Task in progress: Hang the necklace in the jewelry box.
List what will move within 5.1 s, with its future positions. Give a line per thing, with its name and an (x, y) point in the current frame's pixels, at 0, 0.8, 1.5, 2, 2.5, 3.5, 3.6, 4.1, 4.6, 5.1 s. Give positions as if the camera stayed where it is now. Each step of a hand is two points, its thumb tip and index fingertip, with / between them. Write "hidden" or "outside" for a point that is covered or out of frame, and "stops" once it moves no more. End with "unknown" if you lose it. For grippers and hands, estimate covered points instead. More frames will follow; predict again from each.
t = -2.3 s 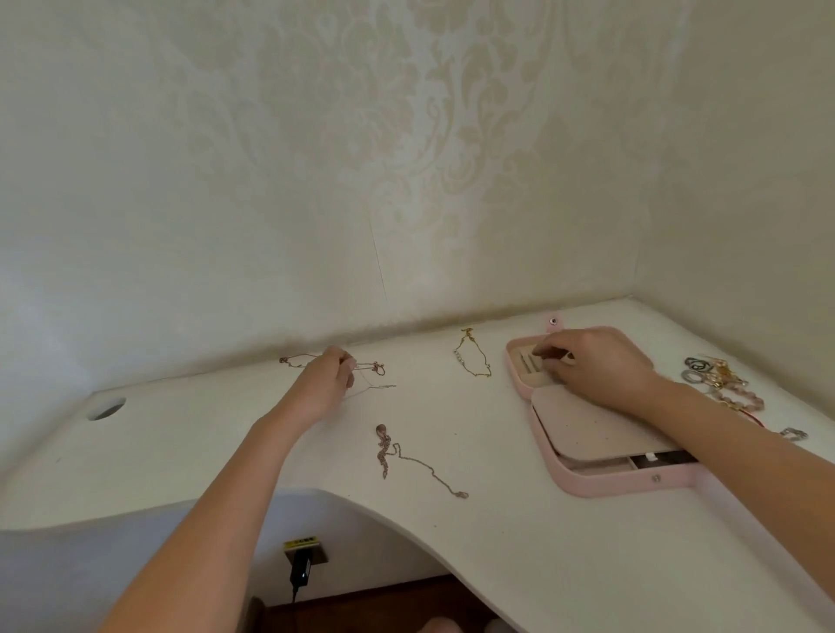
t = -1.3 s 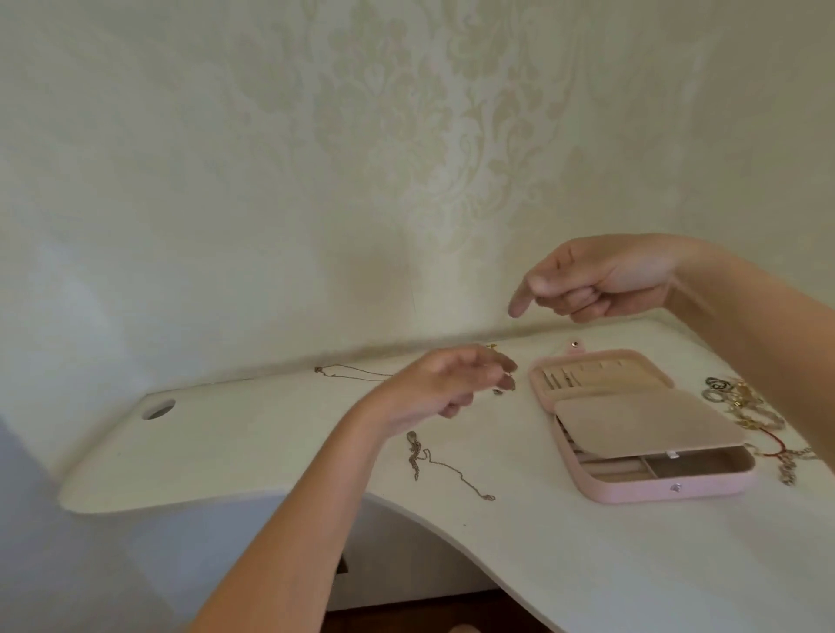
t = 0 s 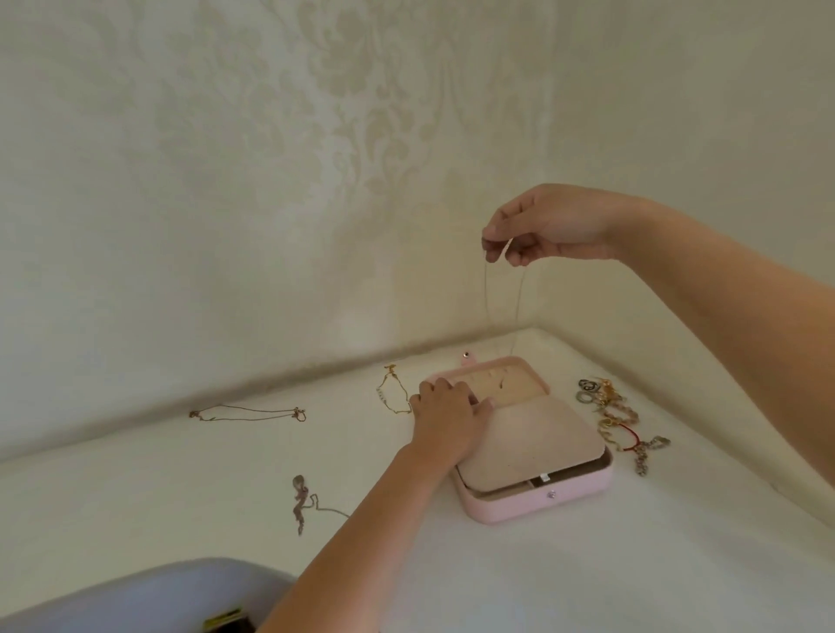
pink jewelry box: (519, 440) (499, 470) (501, 468) (503, 472) (501, 472) (504, 475) (503, 474) (499, 472) (497, 472) (491, 477)
fine silver necklace: (505, 333) (474, 361) (473, 380) (458, 397) (455, 396) (462, 406) (463, 403) (456, 388) (453, 386) (436, 427)
left hand: (487, 396)/(468, 399) (462, 442)/(449, 435) (461, 439)/(449, 434) (463, 437)/(449, 434) (454, 433)/(449, 435) (471, 415)/(455, 421) (471, 416)/(457, 422) (471, 416)/(455, 432) (466, 415)/(450, 430) (357, 393)/(368, 379)
right hand: (485, 239)/(486, 251) (443, 268)/(441, 269) (444, 296)/(444, 291) (456, 360)/(458, 357) (452, 359)/(458, 354) (442, 362)/(443, 365) (439, 362)/(440, 363) (449, 357)/(452, 354) (450, 334)/(467, 334) (441, 366)/(458, 379)

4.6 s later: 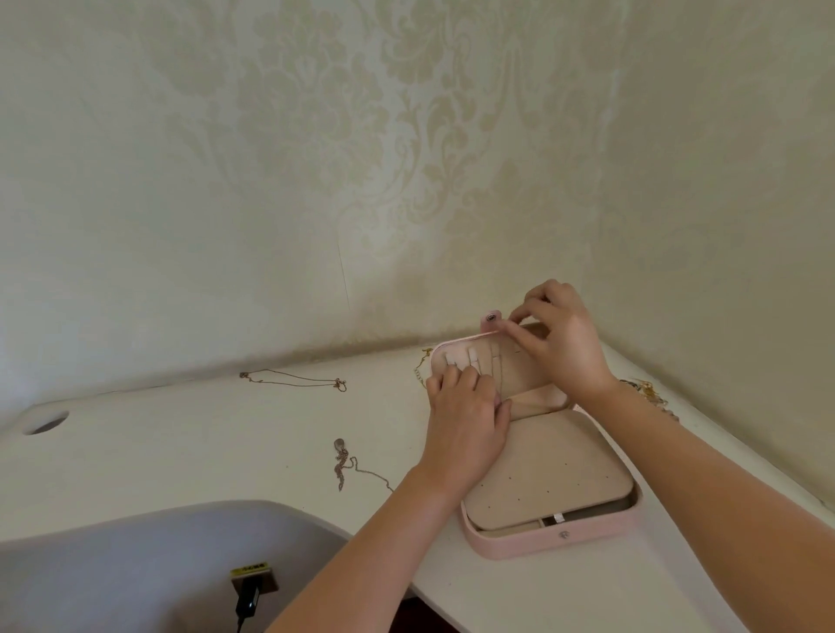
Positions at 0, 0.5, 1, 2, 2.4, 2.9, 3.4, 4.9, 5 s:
pink jewelry box: (536, 448) (526, 456) (522, 465) (522, 465) (522, 465) (522, 465) (522, 465) (526, 451) (525, 452)
fine silver necklace: (497, 365) (476, 383) stops
thin bronze necklace with charms: (295, 380) (295, 380) (301, 382) (335, 399) (402, 268) (436, 333) (447, 350) (498, 301) (502, 306)
left hand: (505, 397)/(487, 411) (399, 368)/(409, 357) (300, 382)/(294, 385) (373, 271)/(368, 296) (313, 253)/(309, 275) (477, 200)/(466, 235) (476, 216)/(474, 259) (503, 412)/(476, 415) (503, 413)/(477, 415)
right hand: (496, 318)/(511, 320) (481, 350)/(496, 365) (482, 363)/(493, 377) (388, 284)/(384, 309) (516, 257)/(509, 271) (506, 279)/(477, 304) (470, 234)/(475, 261) (476, 210)/(469, 218) (475, 220)/(468, 227)

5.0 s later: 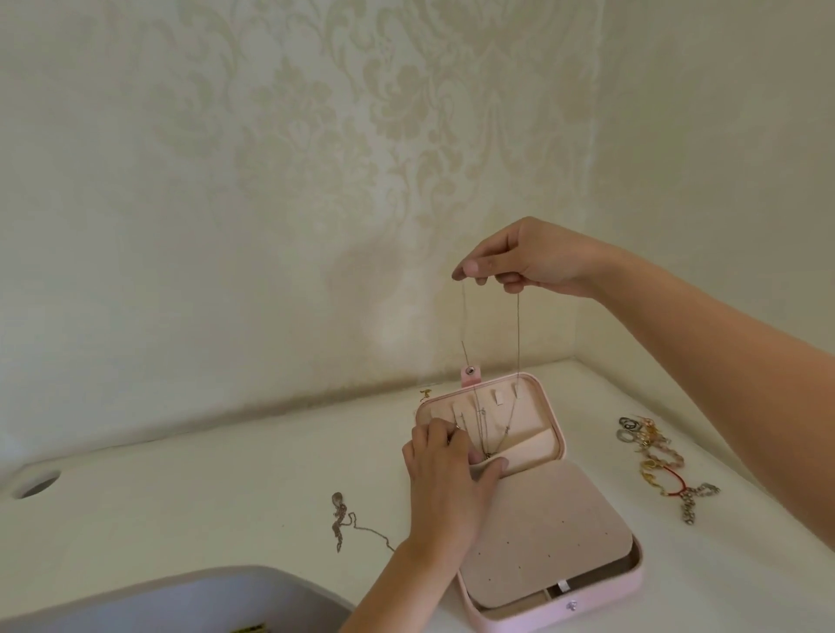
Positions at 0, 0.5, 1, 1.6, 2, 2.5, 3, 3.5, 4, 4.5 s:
pink jewelry box: (528, 502) (530, 503) (532, 506) (533, 508) (531, 504) (539, 510) (544, 515) (542, 531) stops
thin bronze necklace with charms: (492, 369) (503, 418) (478, 425) (477, 426) (482, 435) (515, 456) stops
gold necklace with pearls: (427, 393) (427, 393) (427, 393) (427, 393) (427, 393) (427, 393) (427, 393) (432, 417) (447, 393) (586, 364)
left hand: (503, 460)/(477, 465) (506, 455)/(477, 464) (502, 458)/(474, 464) (502, 458)/(474, 464) (503, 463)/(475, 465) (511, 465)/(484, 464) (496, 450)/(480, 458) (415, 415)/(392, 420) (436, 352)/(447, 367) (577, 309)/(564, 344)
right hand: (464, 272)/(458, 279) (464, 365)/(468, 361) (470, 395)/(472, 390) (477, 385)/(482, 390) (471, 403)/(479, 356) (483, 401)/(486, 390) (510, 424)/(511, 387) (518, 436)/(518, 417) (524, 395)/(524, 372) (564, 375)/(544, 394)

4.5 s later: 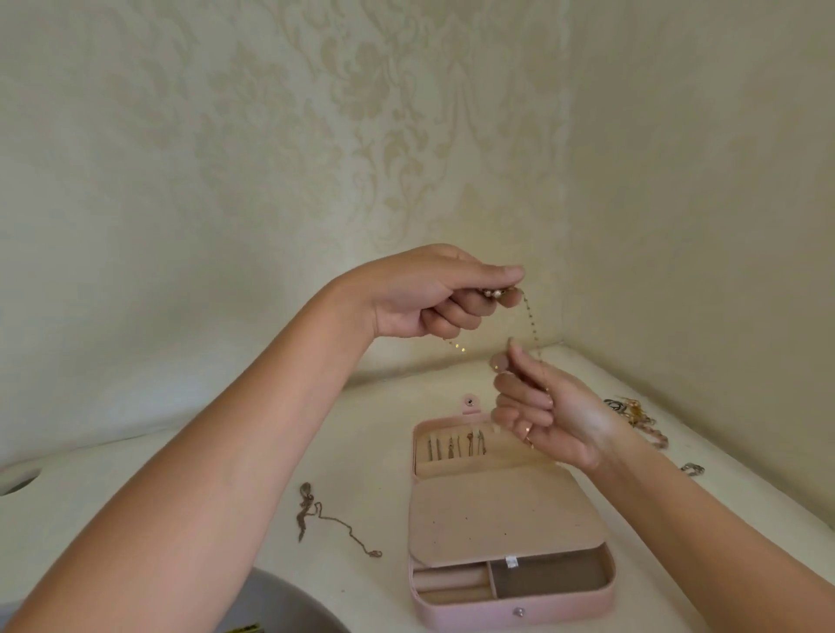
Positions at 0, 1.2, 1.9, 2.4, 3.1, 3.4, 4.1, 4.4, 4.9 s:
pink jewelry box: (506, 516) (506, 516) (510, 514) (506, 509) (503, 495) stops
gold necklace with pearls: (511, 320) (489, 336) (492, 375) (499, 369) (485, 372) (477, 397) (487, 411) stops
left hand: (523, 272)/(507, 309) (415, 352)/(423, 350) (507, 439)/(498, 418) (504, 436)/(481, 439) (506, 436)/(476, 450) (505, 437)/(475, 451) (507, 441)/(478, 445) stops
right hand: (514, 344)/(499, 367) (587, 306)/(576, 300) (479, 292)/(472, 293) (483, 284)/(478, 285) (468, 297)/(462, 291) (468, 350)/(465, 347) (484, 371)/(480, 372) (476, 367)/(473, 365) (475, 367)/(474, 364)

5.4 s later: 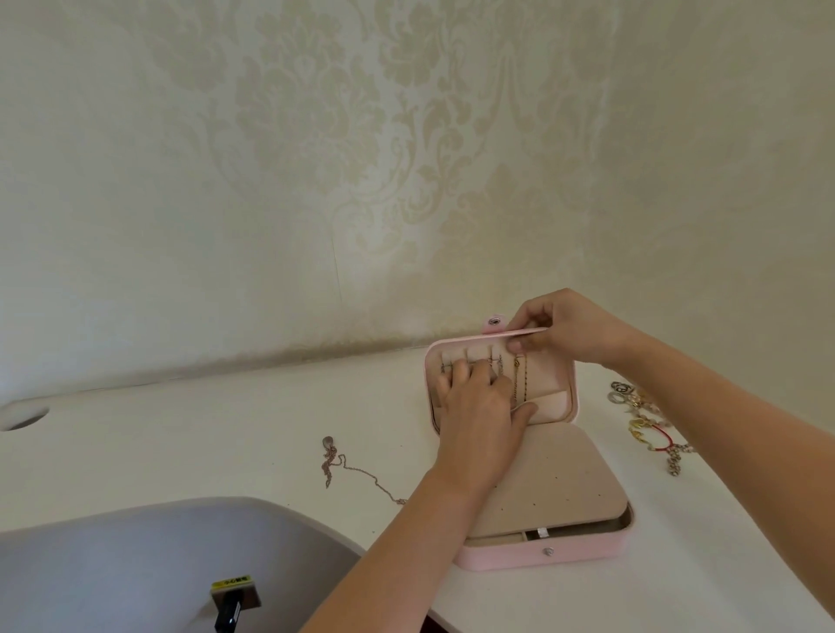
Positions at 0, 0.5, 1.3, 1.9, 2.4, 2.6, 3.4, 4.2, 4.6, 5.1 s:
pink jewelry box: (528, 453) (528, 455) (532, 466) (520, 478) stops
gold necklace with pearls: (521, 377) (506, 403) stops
long dark silver chain necklace: (347, 466) (347, 466) (347, 466) (353, 469) (352, 472) (344, 473) (343, 435) (346, 417) (332, 399) (348, 388)
left hand: (531, 414)/(502, 414) (530, 412)/(502, 416) (470, 386)/(481, 381) (346, 436)/(324, 443) (330, 462)/(322, 463) (308, 457)/(306, 457) (245, 414)/(247, 411) (265, 418)/(265, 427) (242, 394)/(250, 403) (241, 356)/(241, 373)
right hand: (508, 350)/(506, 340) (532, 367)/(526, 347) (527, 381)/(520, 371) (471, 426)/(464, 431) (400, 492)/(423, 462) (397, 497)/(399, 481) (434, 385)/(425, 382) (443, 390)/(432, 394) (457, 384)/(444, 389) (475, 390)/(462, 400)

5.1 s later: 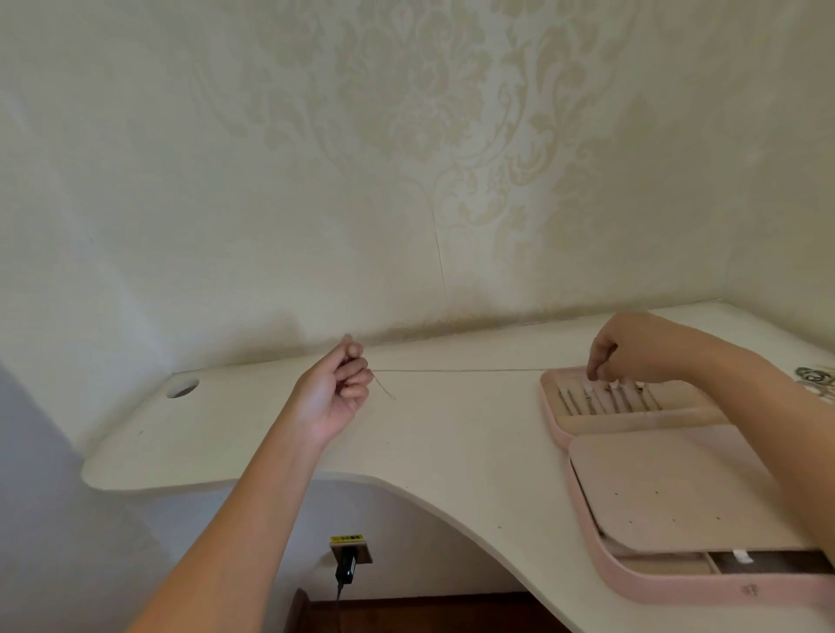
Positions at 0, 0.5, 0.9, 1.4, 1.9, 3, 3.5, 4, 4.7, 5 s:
long dark silver chain necklace: (463, 371) (518, 402) (496, 376) (485, 412) (453, 422) (477, 428) (481, 428) (545, 439) (566, 448) (568, 447)
left hand: (352, 336)/(354, 353) (494, 297)/(512, 313) (488, 284)/(468, 314) (433, 348)/(435, 370) (388, 397)/(394, 416) (482, 363)/(474, 381) (509, 362)/(516, 385) (574, 359)/(580, 388) (592, 361)/(601, 384) (617, 363)/(616, 380)
right hand: (607, 375)/(592, 385) (496, 332)/(481, 336) (566, 260)/(562, 268) (555, 367)/(559, 369) (499, 383)/(497, 383) (527, 425)/(536, 410) (522, 383)/(530, 391) (601, 380)/(608, 375) (615, 375)/(604, 364) (620, 375)/(646, 352)

